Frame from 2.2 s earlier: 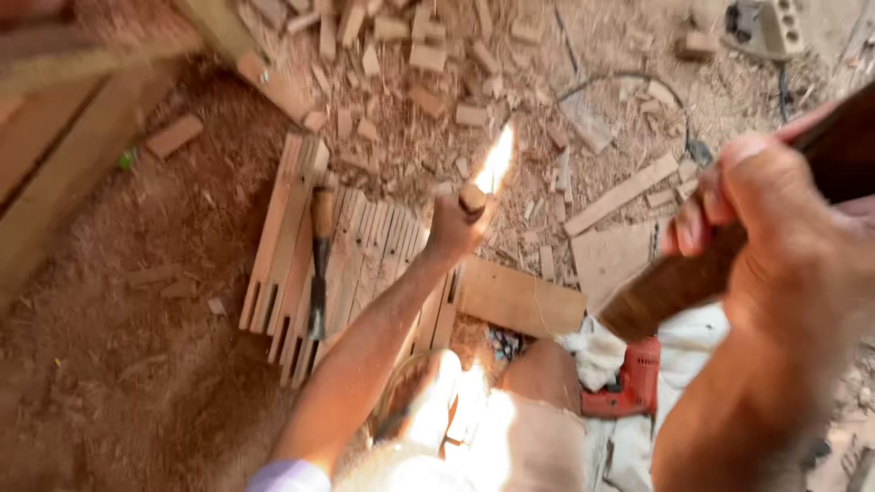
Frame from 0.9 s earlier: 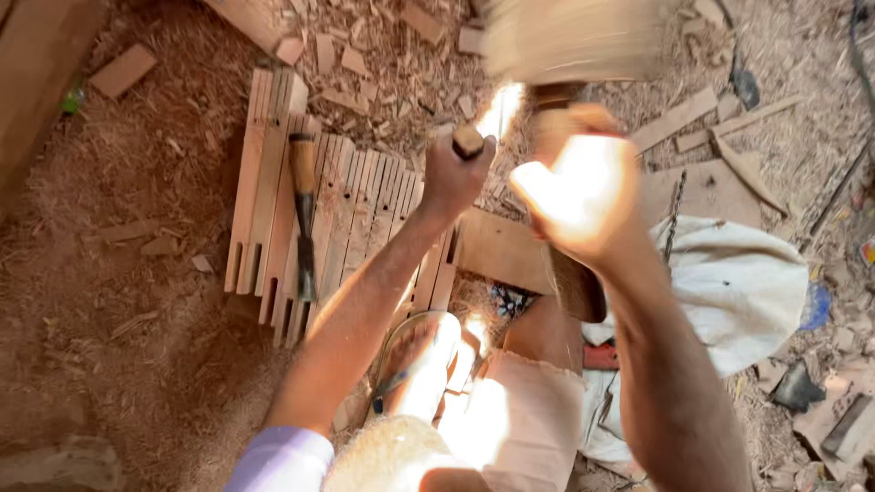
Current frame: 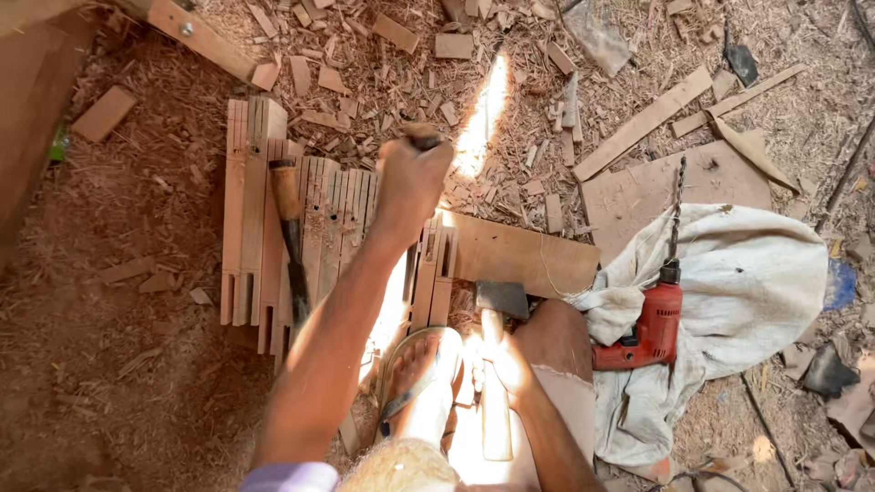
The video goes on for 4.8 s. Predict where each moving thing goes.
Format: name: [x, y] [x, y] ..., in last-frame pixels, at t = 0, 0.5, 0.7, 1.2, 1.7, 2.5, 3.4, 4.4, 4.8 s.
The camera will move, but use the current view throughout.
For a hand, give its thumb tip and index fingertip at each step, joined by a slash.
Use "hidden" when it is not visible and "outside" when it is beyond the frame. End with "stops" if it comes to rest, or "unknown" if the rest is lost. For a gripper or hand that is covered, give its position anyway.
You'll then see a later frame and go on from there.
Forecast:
hatchet with wooden handle: [495, 348] [493, 345] [494, 346] [497, 347] [581, 322] [480, 324] [492, 325] [492, 325] [480, 316]
chisel with round wooden handle: [421, 150] [398, 223] [410, 225] [410, 214] [440, 247] [424, 246] [411, 239] [414, 256] [424, 277]
pale slotted wooden slat: [443, 280] [443, 280] [443, 280] [443, 280] [443, 280] [443, 280] [445, 304] [617, 239] [596, 230]
left hand: [448, 148]/[439, 168] [430, 201]/[424, 228] [440, 201]/[434, 227] [444, 193]/[440, 215] [462, 234]/[467, 235] [468, 233]/[456, 227] [456, 231]/[451, 221] [457, 254]/[436, 263] [464, 257]/[447, 272]
right hand: [476, 343]/[472, 342] [476, 347]/[472, 345] [474, 346]/[470, 347] [483, 344]/[481, 333] [524, 344]/[536, 358] [466, 359]/[470, 355] [425, 304]/[426, 299] [557, 275]/[568, 273] [469, 300]/[464, 305]

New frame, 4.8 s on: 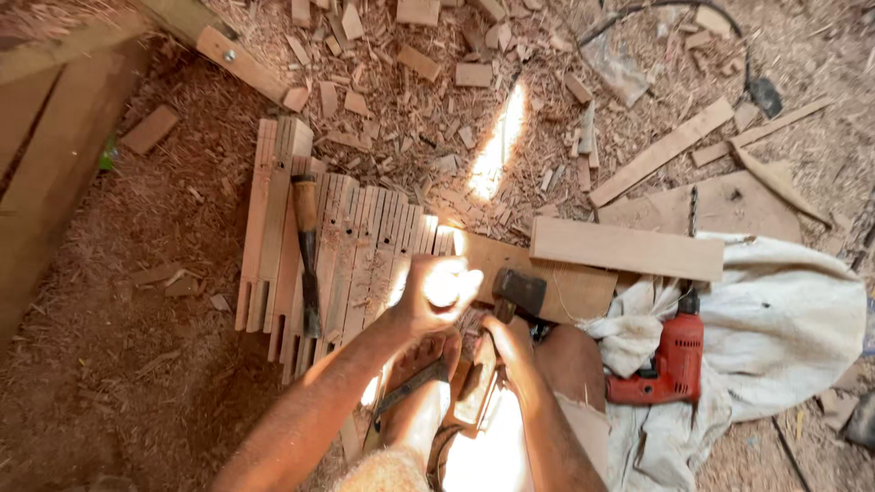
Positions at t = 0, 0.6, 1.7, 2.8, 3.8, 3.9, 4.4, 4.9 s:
hatchet with wooden handle: [495, 332] [496, 329] [669, 270] [734, 175] [520, 236] [650, 178] [528, 234] [478, 210]
chisel with round wooden handle: [440, 290] [387, 227] [474, 208] [476, 196] [473, 198] [478, 198] [460, 158] [469, 210]
left hand: [481, 272]/[463, 286] [433, 216]/[422, 223] [506, 199]/[490, 210] [509, 186]/[492, 193] [504, 196]/[491, 206] [509, 191]/[486, 205] [486, 153]/[487, 147] [501, 175]/[482, 195]
right hand: [486, 317]/[480, 322] [491, 301]/[491, 301] [642, 256]/[679, 235] [641, 243]/[682, 245] [525, 251]/[554, 256] [634, 215]/[656, 259] [539, 271]/[567, 279] [495, 233]/[513, 251]

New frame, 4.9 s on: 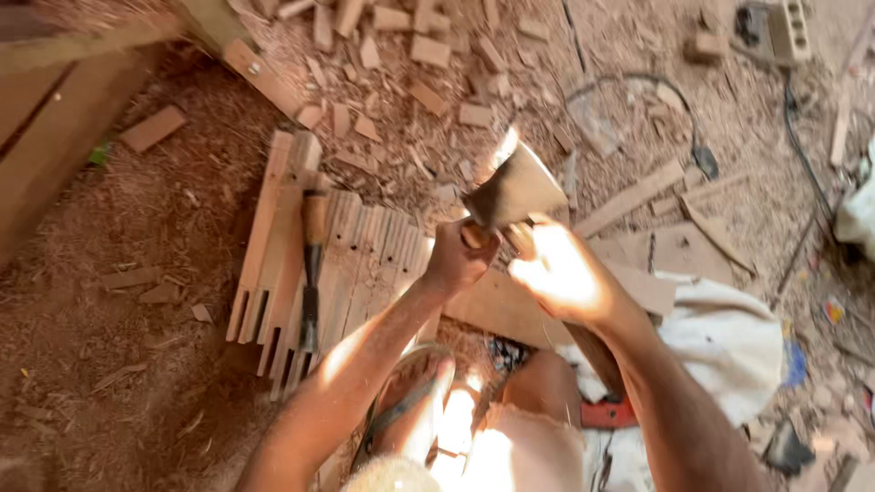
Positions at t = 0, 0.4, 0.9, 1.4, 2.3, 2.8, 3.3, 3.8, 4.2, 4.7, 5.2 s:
hatchet with wooden handle: [526, 239] [576, 165] [603, 197] [527, 326] [481, 397] [684, 233] [549, 249] [506, 217] [585, 248] [579, 243] [529, 221]
chisel with round wooden handle: [472, 239] [467, 202] [465, 195] [456, 179] [421, 251] [464, 204] [470, 183] [465, 235] [476, 230] [460, 179] [461, 232]
left hand: [504, 211]/[485, 227] [499, 190]/[487, 209] [491, 173]/[481, 185] [482, 161]/[478, 176] [455, 230]/[453, 251] [491, 188]/[484, 211] [489, 184]/[482, 188] [494, 193]/[490, 209] [480, 165]/[473, 177] [475, 160]/[473, 175] [487, 200]/[479, 202]
right hand: [512, 261]/[527, 278] [539, 196]/[547, 230] [558, 215]/[568, 220] [509, 316]/[508, 330] [466, 379]/[468, 377] [632, 266]/[637, 256] [535, 282]/[548, 302] [504, 247]/[518, 253] [547, 259]/[556, 271] [547, 266]/[560, 284] [515, 245]/[518, 240]

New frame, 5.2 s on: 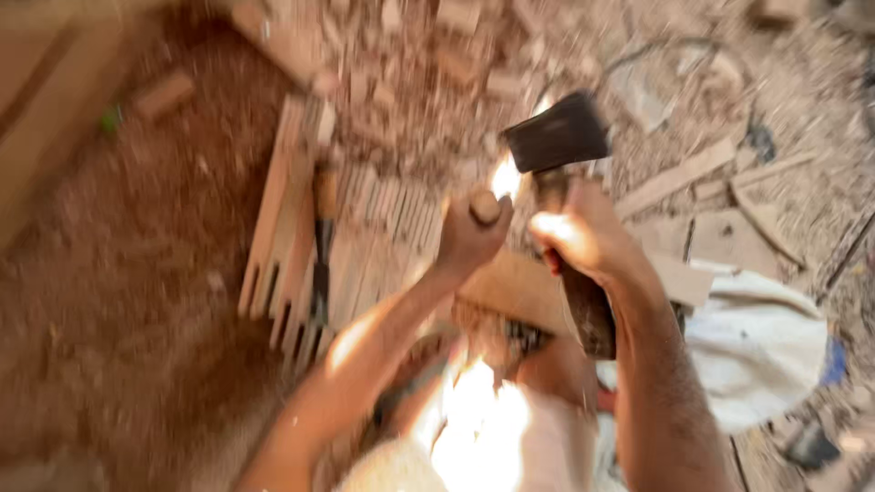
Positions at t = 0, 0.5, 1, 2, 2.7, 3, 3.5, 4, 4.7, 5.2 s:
hatchet with wooden handle: [558, 205] [498, 387] [494, 384] [496, 381] [533, 318] outside [539, 365] [500, 386] [494, 379] [492, 385]
chisel with round wooden handle: [483, 213] [478, 153] [471, 164] [436, 248] [469, 270] [471, 271] [483, 209] [466, 307] [476, 185] [477, 139]
left hand: [513, 179]/[504, 181] [507, 140]/[500, 163] [474, 139]/[477, 145] [472, 226]/[468, 250] [474, 235]/[492, 234] [506, 269]/[498, 257] [512, 201]/[489, 220] [511, 286]/[490, 295] [514, 167]/[498, 192] [511, 124]/[505, 152]
right hand: [540, 230]/[544, 225] [480, 370]/[480, 361] [474, 371]/[478, 370] [472, 369]/[480, 373] [521, 340]/[523, 318] [632, 357]/[632, 357] [528, 362]/[530, 374] [481, 376]/[478, 378] [477, 370]/[478, 363] [471, 390]/[473, 389]

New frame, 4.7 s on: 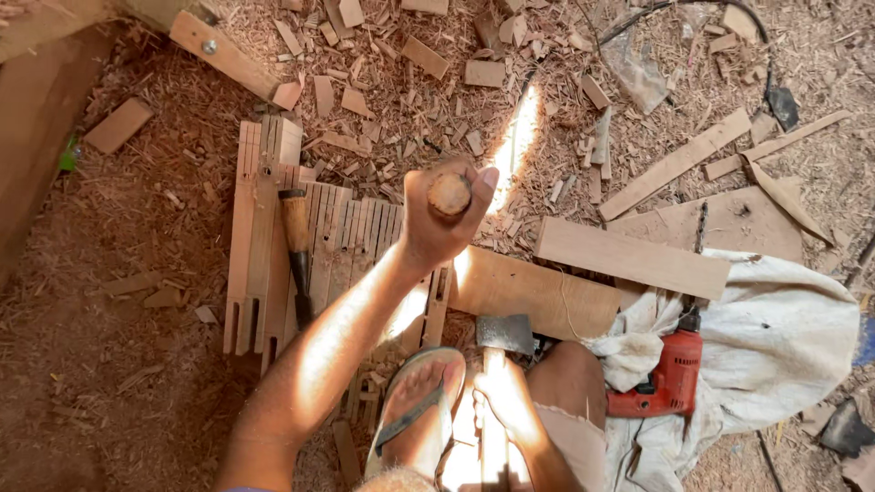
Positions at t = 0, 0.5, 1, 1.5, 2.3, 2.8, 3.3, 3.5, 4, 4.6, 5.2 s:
hatchet with wooden handle: [496, 387] [496, 391] [494, 386] [505, 377] [614, 54] [573, 78] [618, 350] [591, 415] [571, 407] [499, 235] [507, 154]
chisel with round wooden handle: [448, 201] [446, 149] [462, 161] [494, 149] [487, 140] [479, 164] [468, 240] [407, 254] [423, 233] [464, 209] [463, 164]
left hand: [489, 178]/[474, 205] [482, 128]/[478, 160] [498, 146]/[488, 173] [519, 148]/[506, 168] [513, 127]/[507, 137] [500, 166]/[490, 178] [500, 223]/[480, 249] [466, 205]/[446, 238] [463, 212]/[454, 237] [503, 194]/[482, 214] [507, 155]/[502, 161]
right hand: [478, 379]/[478, 371] [474, 398]/[477, 397] [470, 398]/[475, 394] [492, 382]/[495, 388] [572, 68]/[583, 68] [542, 106]/[552, 114] [586, 354]/[595, 362] [559, 431]/[566, 428] [545, 419]/[551, 414] [488, 245]/[511, 251] [495, 185]/[508, 181]

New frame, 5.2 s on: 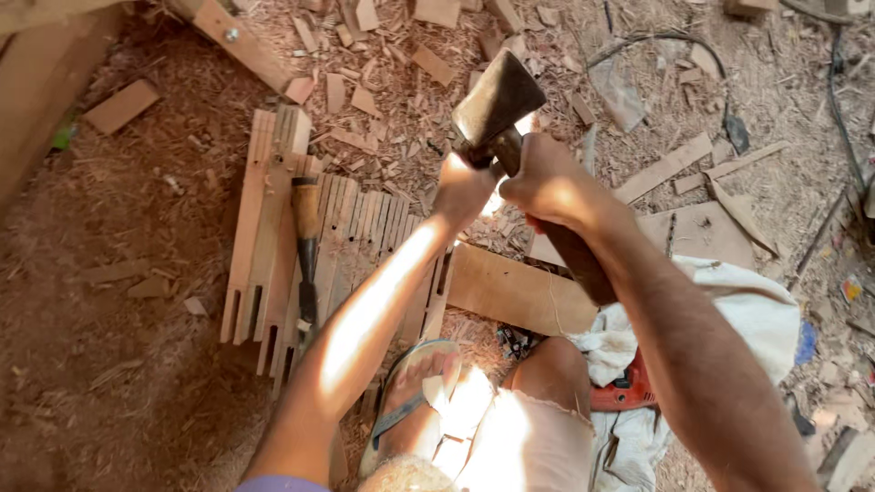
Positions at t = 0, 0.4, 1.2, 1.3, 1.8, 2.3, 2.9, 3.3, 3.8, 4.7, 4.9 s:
hatchet with wooden handle: [517, 157] [595, 93] [559, 168] [598, 137] [556, 153] [540, 194] [528, 303] [496, 401] [492, 420] [482, 415] [527, 399]
chisel with round wooden handle: [469, 167] [481, 160] [469, 164] [461, 167] [460, 172] [458, 177] [456, 181] [457, 170] [497, 187] [435, 278] [484, 279]
left hand: [509, 161]/[504, 166] [509, 154]/[502, 165] [499, 177]/[488, 199] [496, 154]/[480, 175] [495, 145]/[483, 161] [487, 162]/[482, 177] [480, 163]/[479, 176] [480, 167]/[474, 181] [544, 153]/[519, 196] [477, 264]/[471, 277] [504, 285]/[497, 268]
right hand: [506, 184]/[516, 181] [539, 89]/[555, 106] [534, 205]/[554, 216] [579, 177]/[581, 181] [543, 187]/[552, 180] [532, 231]/[541, 241] [508, 301]/[522, 275] [477, 380]/[488, 367] [466, 409]/[475, 405] [469, 426]/[476, 439] [493, 392]/[503, 411]

